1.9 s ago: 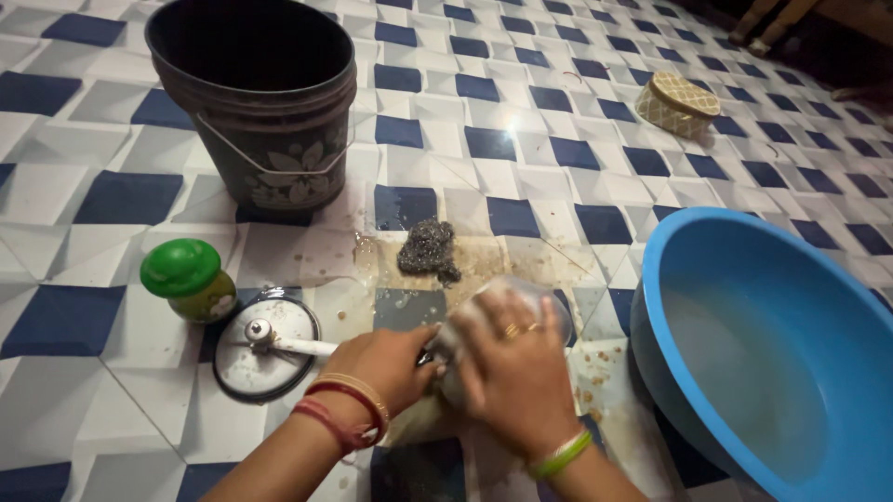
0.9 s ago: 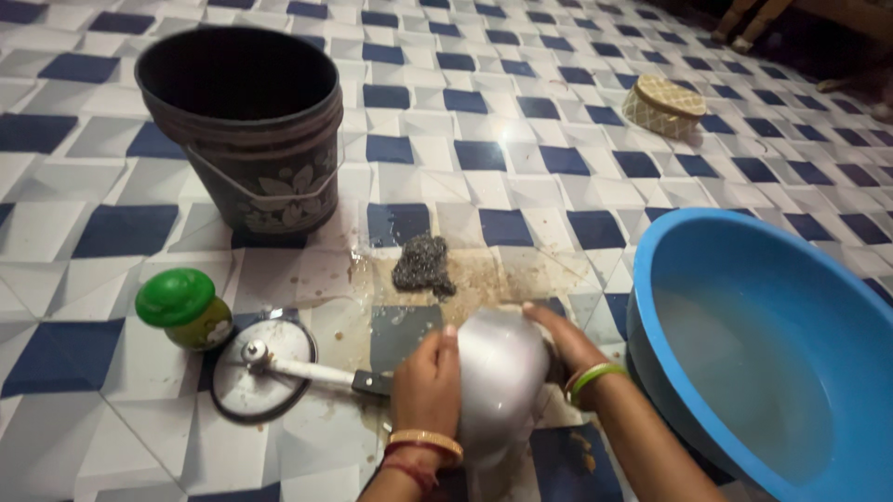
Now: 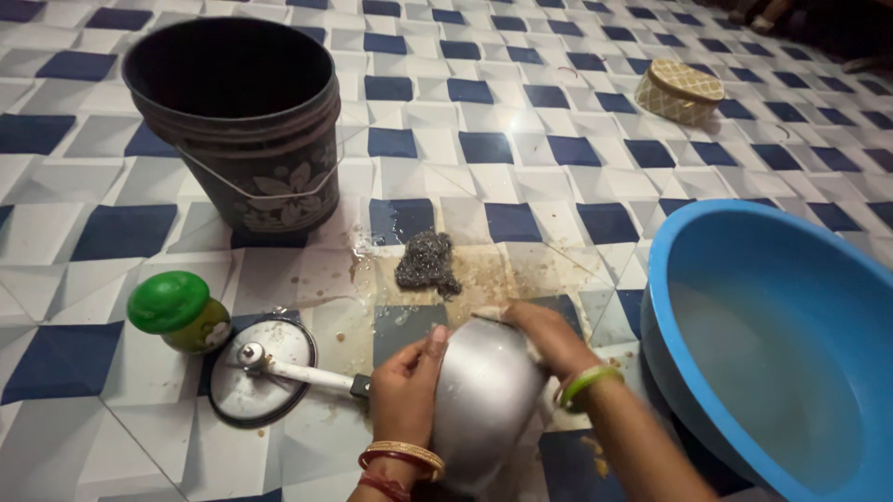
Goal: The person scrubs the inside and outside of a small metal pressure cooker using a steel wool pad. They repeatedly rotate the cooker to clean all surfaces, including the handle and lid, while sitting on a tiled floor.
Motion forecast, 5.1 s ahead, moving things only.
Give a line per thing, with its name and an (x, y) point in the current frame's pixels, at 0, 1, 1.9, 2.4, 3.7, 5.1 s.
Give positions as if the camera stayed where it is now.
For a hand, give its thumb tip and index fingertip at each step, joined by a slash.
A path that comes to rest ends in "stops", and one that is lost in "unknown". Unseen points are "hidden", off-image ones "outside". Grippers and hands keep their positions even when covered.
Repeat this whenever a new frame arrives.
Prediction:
small metal pressure cooker: (484, 397) (488, 395) (464, 381) (469, 367) (470, 420) (472, 417)
pale soapy scrub pad: (493, 314) (523, 318) (492, 296) (455, 434) (473, 334) (484, 327)
left hand: (436, 333)/(448, 338) (463, 336)/(453, 326) (429, 309)/(431, 324) (427, 299)/(429, 318) (406, 320)/(435, 362) (431, 336)/(424, 394)
right hand: (508, 308)/(495, 320) (533, 300)/(497, 299) (519, 299)/(500, 286) (452, 449)/(426, 457) (486, 346)/(476, 330) (496, 334)/(486, 337)

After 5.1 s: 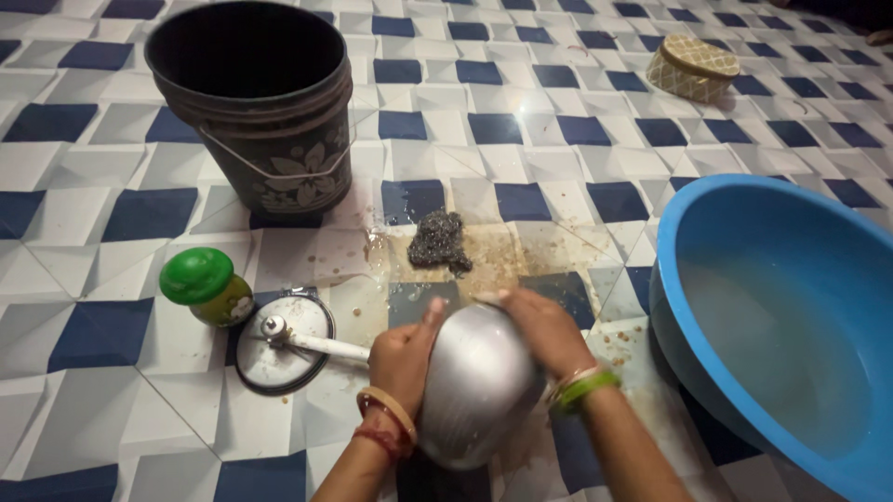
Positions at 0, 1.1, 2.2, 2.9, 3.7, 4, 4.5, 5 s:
small metal pressure cooker: (477, 383) (452, 353) (481, 380) (508, 377) (524, 386) (527, 396) (509, 371) (484, 355)
pale soapy scrub pad: (490, 298) (510, 308) (481, 309) (503, 322) (523, 304) (541, 319) (537, 305) (534, 290)
left hand: (437, 306)/(431, 362) (403, 290)/(413, 310) (475, 298)/(498, 313) (459, 288)/(517, 313) (480, 287)/(493, 346) (519, 308)/(485, 367) (492, 307)/(495, 336) (451, 279)/(466, 303)
right hand: (501, 304)/(492, 308) (517, 306)/(513, 277) (481, 352)/(471, 315) (495, 371)/(486, 335) (530, 312)/(528, 306) (550, 306)/(532, 318) (549, 308)/(522, 326) (539, 292)/(529, 275)

